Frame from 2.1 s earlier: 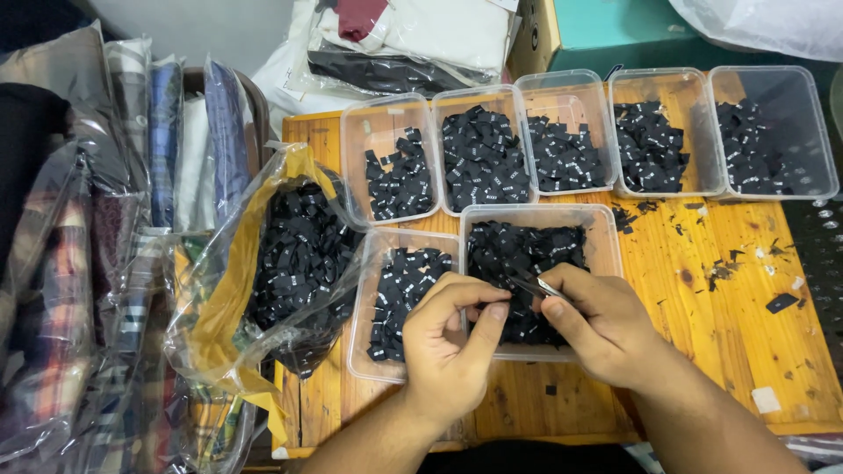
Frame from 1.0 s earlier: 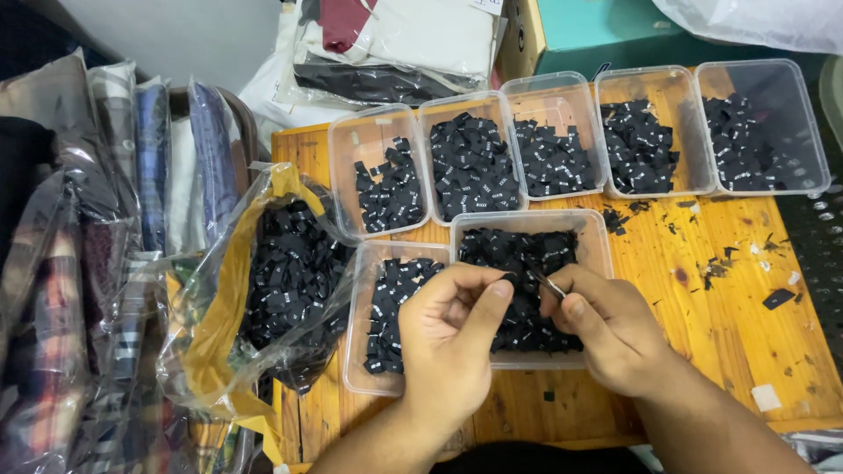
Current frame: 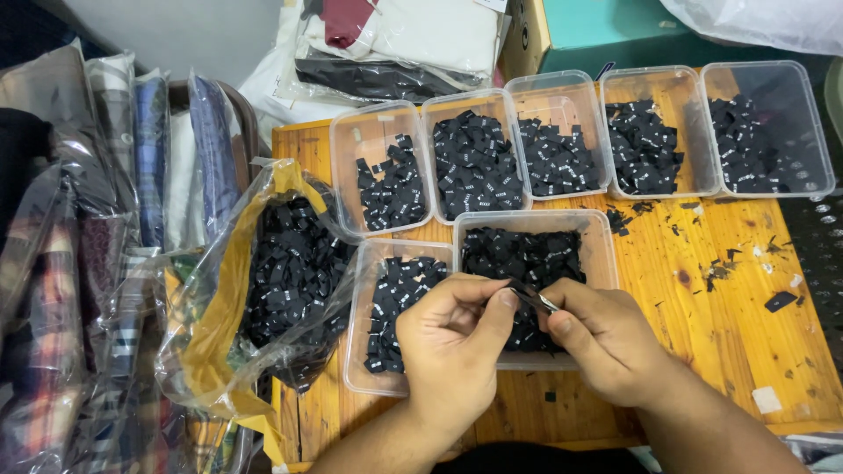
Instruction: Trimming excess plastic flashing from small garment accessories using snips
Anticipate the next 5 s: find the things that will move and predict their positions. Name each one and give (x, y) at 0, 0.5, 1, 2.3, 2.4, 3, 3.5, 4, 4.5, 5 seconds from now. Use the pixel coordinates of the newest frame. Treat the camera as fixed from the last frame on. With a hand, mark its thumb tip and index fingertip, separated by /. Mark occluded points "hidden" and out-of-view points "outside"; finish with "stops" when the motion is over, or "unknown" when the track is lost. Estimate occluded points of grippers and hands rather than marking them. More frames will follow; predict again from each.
metal thread snips with black handles: (543, 303) (543, 305) (545, 306) (541, 306) (542, 307) (551, 315) (585, 277) (600, 263) (648, 227) (598, 235)
small black garment size tag: (514, 283) (515, 287) (515, 289) (515, 293) (516, 295) (520, 302) hidden hidden hidden hidden
left hand: (508, 294)/(509, 292) (505, 297)/(509, 295) (508, 300)/(508, 297) (514, 306)/(511, 311) (513, 306)/(510, 311) (520, 309)/(516, 314) (533, 297)/(535, 288) (524, 291)/(527, 270) (498, 274)/(503, 266) (492, 277)/(501, 269)
right hand: (556, 316)/(549, 333) (552, 320)/(547, 332) (552, 322)/(545, 327) (548, 322)/(542, 328) (551, 323)/(542, 328) (551, 335)/(544, 321) (582, 304)/(563, 294) (571, 288)/(574, 294) (611, 245)/(608, 257) (578, 244)/(579, 249)

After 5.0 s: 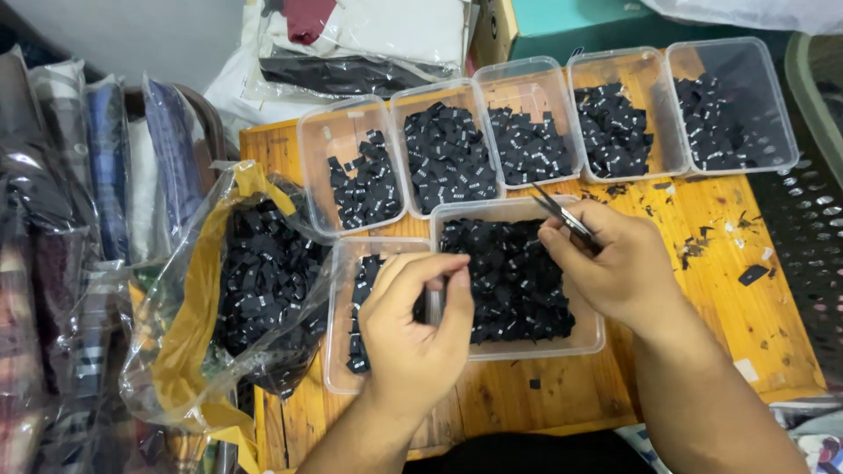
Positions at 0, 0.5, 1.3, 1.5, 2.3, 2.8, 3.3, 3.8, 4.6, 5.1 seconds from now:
metal thread snips with black handles: (569, 221) (580, 228) (497, 288) (493, 290) (540, 266) (568, 255) (503, 274) (551, 272) (573, 280) (565, 257)
left hand: (459, 271)/(468, 262) (462, 308)/(480, 291) (443, 279)/(450, 257) (429, 285)/(450, 261) (468, 281)/(472, 260) (492, 293)/(501, 277) (456, 270)/(459, 255) (454, 272)/(458, 250) (494, 294)/(485, 269) (490, 291)/(477, 267)
right hand: (550, 231)/(552, 236) (560, 227)/(550, 214) (503, 316)/(523, 287) (504, 314)/(521, 293) (513, 288)/(525, 275) (522, 284)/(582, 282) (518, 297)/(526, 271) (518, 281)/(524, 269) (515, 293)/(560, 286) (558, 277)/(562, 284)

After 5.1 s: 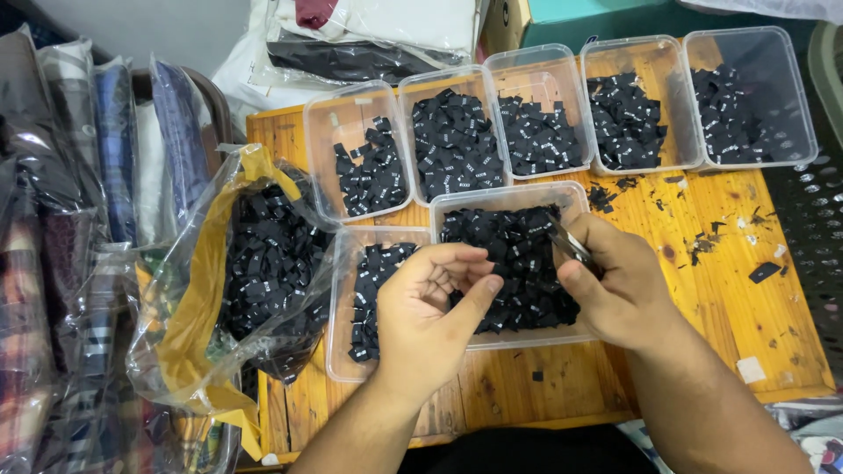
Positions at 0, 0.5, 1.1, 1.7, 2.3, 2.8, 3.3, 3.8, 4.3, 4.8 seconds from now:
metal thread snips with black handles: (573, 248) (542, 252) (531, 259) (530, 260) (523, 266) (522, 269) stops
small black garment size tag: (495, 266) (478, 257) (478, 257) (477, 254) (472, 257) stops
left hand: (496, 280)/(483, 256) (477, 269)/(473, 248) stops
right hand: (565, 267)/(569, 275) (553, 263)/(539, 254) (536, 276)/(516, 251) (543, 270)/(528, 263) (533, 279)/(522, 266) (530, 281)/(519, 265) (527, 282)/(517, 268) stops

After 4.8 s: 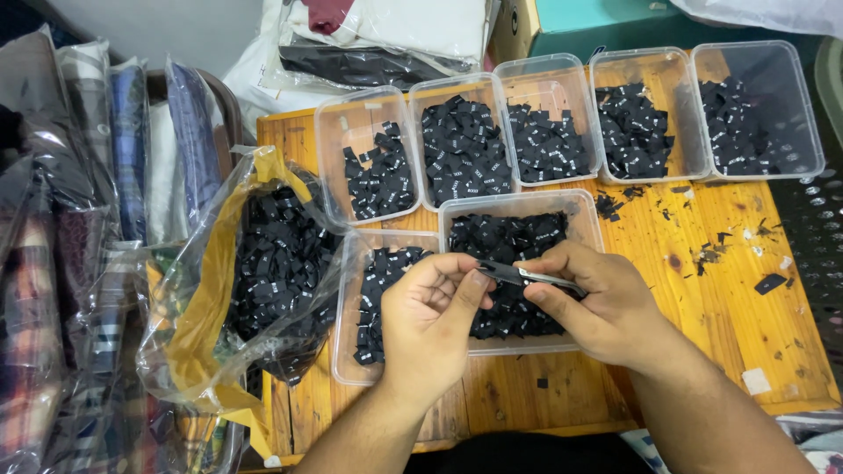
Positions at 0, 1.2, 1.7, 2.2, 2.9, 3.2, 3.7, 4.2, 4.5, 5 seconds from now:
metal thread snips with black handles: (526, 276) (527, 276) (528, 276) (532, 272) (549, 268) stops
small black garment size tag: (483, 266) (484, 265) (485, 267) (486, 266) (488, 285) (495, 282) (495, 278) (504, 291) (501, 294) (495, 299)
left hand: (481, 274)/(483, 267) (484, 274)/(485, 270) (484, 276)/(484, 271) (484, 275)/(483, 268) (479, 283)/(497, 277) (481, 279)/(503, 276) (490, 280)/(492, 273) (507, 292)/(503, 286) (499, 291)/(494, 291) (491, 300)/(485, 304)
right hand: (531, 291)/(524, 275) (532, 291)/(525, 272) (535, 289)/(528, 273) (538, 283)/(528, 265) (555, 281)/(544, 267) (557, 279)/(544, 265) (551, 283)/(541, 262) stops

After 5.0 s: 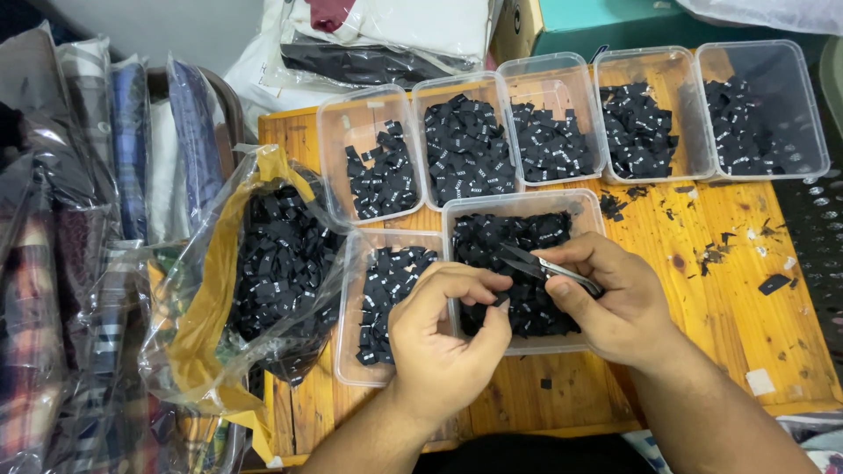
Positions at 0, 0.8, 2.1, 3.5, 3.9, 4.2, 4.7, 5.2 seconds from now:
metal thread snips with black handles: (548, 267) (544, 269) (559, 269) (551, 280) (542, 285) (539, 282) (538, 279) (545, 274)
small black garment size tag: (501, 299) (507, 293) (492, 279) (498, 276) (482, 267) stops
left hand: (496, 300)/(491, 304) (521, 297)/(498, 298) (486, 285)/(489, 275) (496, 283)/(494, 269) (478, 273)/(481, 263) (475, 273)/(477, 262) (477, 274)/(481, 268) (481, 275)/(477, 244)

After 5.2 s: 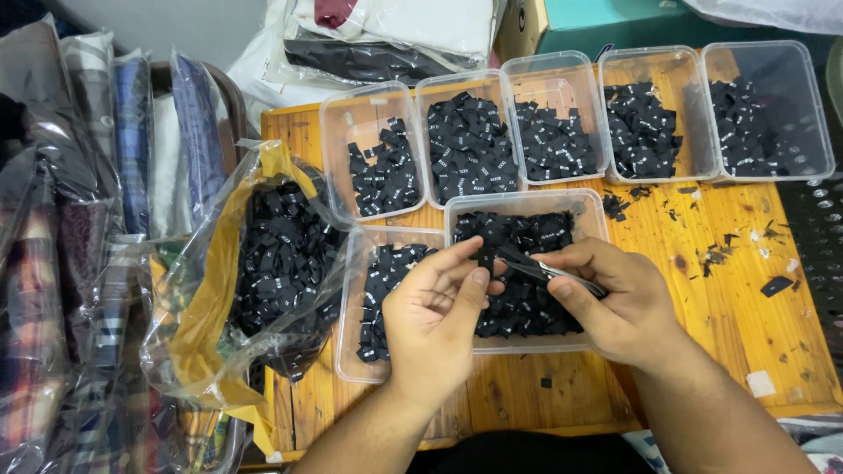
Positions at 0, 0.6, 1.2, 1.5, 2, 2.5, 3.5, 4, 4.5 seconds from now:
left hand: (484, 273)/(480, 242) (477, 276)/(484, 264) (482, 275)/(487, 270) (487, 277)/(487, 253) (478, 275)/(485, 269) (483, 279)/(469, 246) (483, 279)/(471, 252) stops
right hand: (553, 281)/(540, 264) (554, 282)/(541, 264) (557, 295)/(545, 271) (549, 296)/(540, 270) stops

